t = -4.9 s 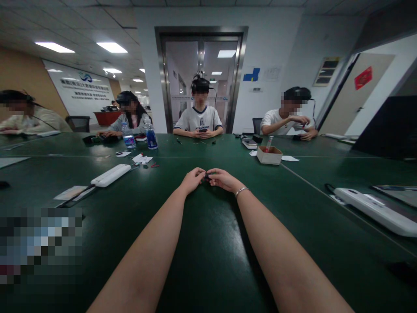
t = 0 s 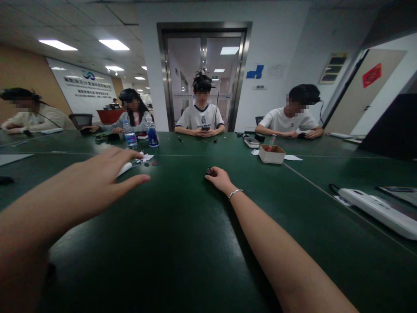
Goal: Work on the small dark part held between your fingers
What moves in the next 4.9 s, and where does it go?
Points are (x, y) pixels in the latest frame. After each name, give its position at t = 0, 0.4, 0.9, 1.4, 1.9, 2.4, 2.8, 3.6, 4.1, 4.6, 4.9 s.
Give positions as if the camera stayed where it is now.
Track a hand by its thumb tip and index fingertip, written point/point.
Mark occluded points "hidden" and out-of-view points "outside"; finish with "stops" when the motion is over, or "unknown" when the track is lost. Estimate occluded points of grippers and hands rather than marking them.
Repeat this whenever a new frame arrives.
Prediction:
left hand: (147, 175)/(139, 157) (212, 172)/(209, 164) (207, 173)/(205, 170) (203, 168)/(203, 168) (202, 167)/(201, 171) (204, 168)/(202, 170) (204, 168)/(202, 171) (205, 168)/(202, 171) (204, 166)/(203, 170) (205, 170)/(205, 169) (205, 172)/(206, 169)

